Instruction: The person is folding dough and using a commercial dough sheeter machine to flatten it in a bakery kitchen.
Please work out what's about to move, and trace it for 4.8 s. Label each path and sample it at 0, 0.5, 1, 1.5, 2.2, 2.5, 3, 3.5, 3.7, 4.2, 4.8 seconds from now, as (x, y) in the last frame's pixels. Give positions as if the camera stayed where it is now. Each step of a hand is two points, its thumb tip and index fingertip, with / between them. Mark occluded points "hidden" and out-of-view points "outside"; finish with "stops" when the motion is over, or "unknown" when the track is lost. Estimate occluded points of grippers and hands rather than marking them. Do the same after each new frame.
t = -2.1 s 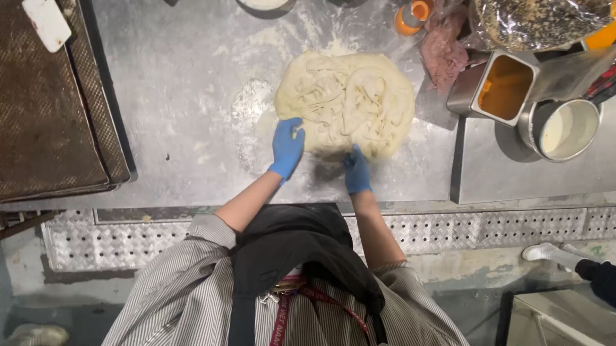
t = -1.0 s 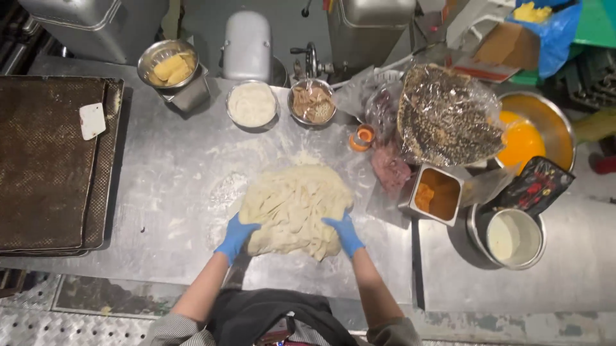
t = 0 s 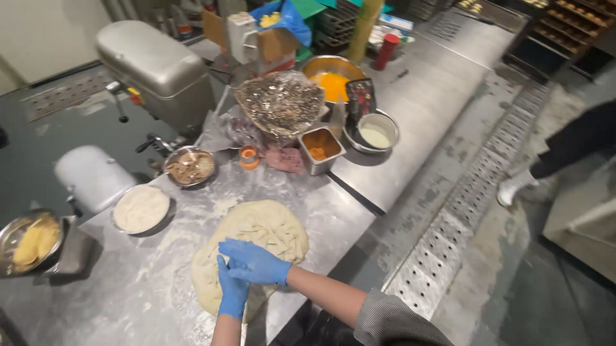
left hand: (224, 253)/(242, 249) (410, 269)/(411, 244) unknown
right hand: (236, 266)/(230, 241) (440, 260)/(408, 245) outside outside outside outside outside outside outside outside outside

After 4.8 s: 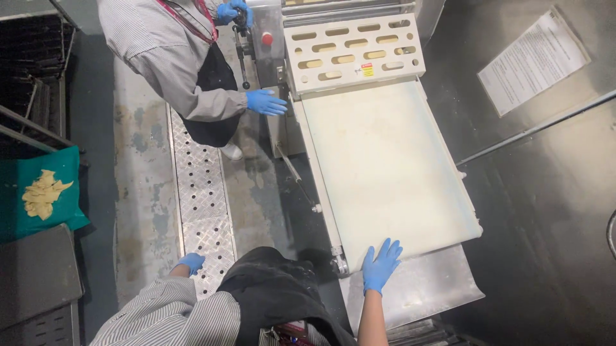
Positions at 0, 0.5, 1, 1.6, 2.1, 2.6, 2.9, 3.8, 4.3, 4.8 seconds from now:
left hand: (211, 254)/(207, 263) (283, 204)/(312, 222) outside outside outside outside outside outside outside outside
right hand: (372, 247)/(391, 238) (355, 299)/(348, 303) outside outside outside outside outside outside outside outside

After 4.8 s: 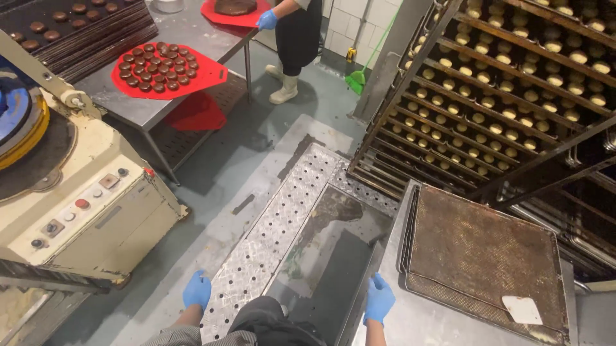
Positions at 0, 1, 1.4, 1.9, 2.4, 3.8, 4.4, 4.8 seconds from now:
left hand: (206, 274)/(201, 267) (380, 320)/(388, 322) (380, 252)/(387, 242) outside outside outside outside outside
right hand: (371, 277)/(377, 273) (383, 331)/(390, 319) outside outside outside outside outside outside

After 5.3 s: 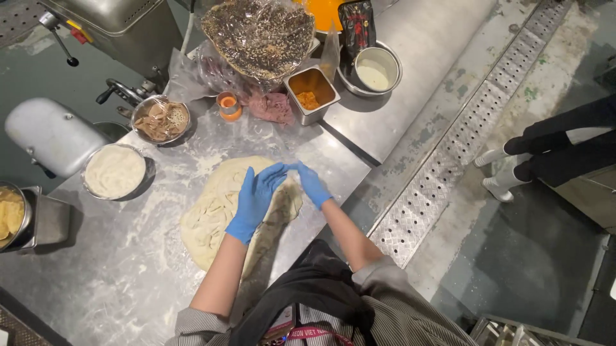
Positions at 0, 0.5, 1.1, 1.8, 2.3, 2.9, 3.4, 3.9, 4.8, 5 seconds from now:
left hand: (248, 167)/(278, 166) (201, 211)/(199, 211) (244, 218)/(239, 210) (371, 232)/(371, 217) unknown
right hand: (293, 171)/(292, 164) (302, 171)/(300, 175) (342, 200)/(340, 190) (468, 282)/(461, 269) outside outside outside outside outside outside

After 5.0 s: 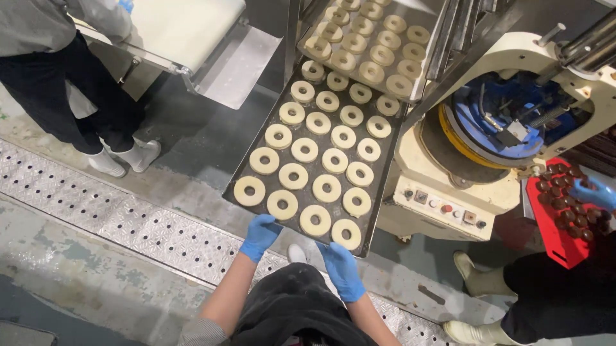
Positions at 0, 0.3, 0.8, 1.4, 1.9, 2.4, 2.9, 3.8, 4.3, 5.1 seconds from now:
black tray of dough rings: (316, 154) (308, 189) (325, 159) (372, 97) outside outside stops
left hand: (271, 217)/(279, 201) (269, 273)/(273, 252) (263, 280)/(270, 272) (289, 173)/(300, 166) (299, 162)/(292, 125) (237, 172)/(224, 147) (222, 185)/(212, 165) (159, 204)/(156, 188) (198, 170)/(200, 155) (263, 139)/(265, 126)
right hand: (333, 245)/(331, 230) (343, 298)/(338, 272) (378, 314)/(372, 285) (411, 217)/(411, 192) (447, 31)/(444, 23) (369, 115)/(361, 113) (361, 128)/(359, 126) (370, 127)/(363, 126) (362, 127)/(357, 134) (367, 113)/(364, 104)

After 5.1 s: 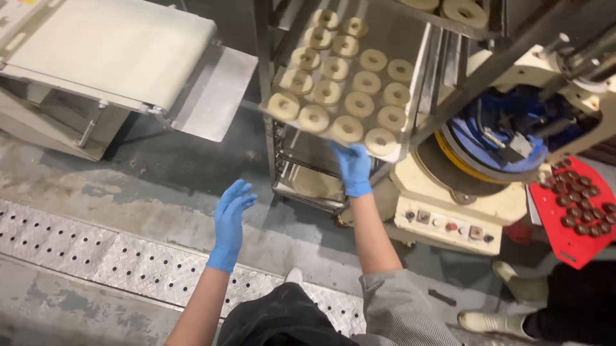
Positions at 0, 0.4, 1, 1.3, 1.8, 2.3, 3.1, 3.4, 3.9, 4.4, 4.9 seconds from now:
large lump of folded dough: hidden hidden hidden hidden hidden outside outside outside outside outside (82, 259)
silver perforated tray of dough rings: (346, 82) (318, 193) (303, 275) (285, 277) (354, 113) hidden hidden hidden hidden hidden hidden
left hand: (240, 199)/(241, 181) (256, 247)/(257, 239) outside/(223, 319) (227, 307)/(235, 290) (258, 190)/(260, 159) outside/(164, 335) outside outside outside outside outside
right hand: (355, 146)/(350, 135) (338, 282)/(332, 265) outside (373, 342)/(368, 330) (400, 162)/(402, 142) unknown

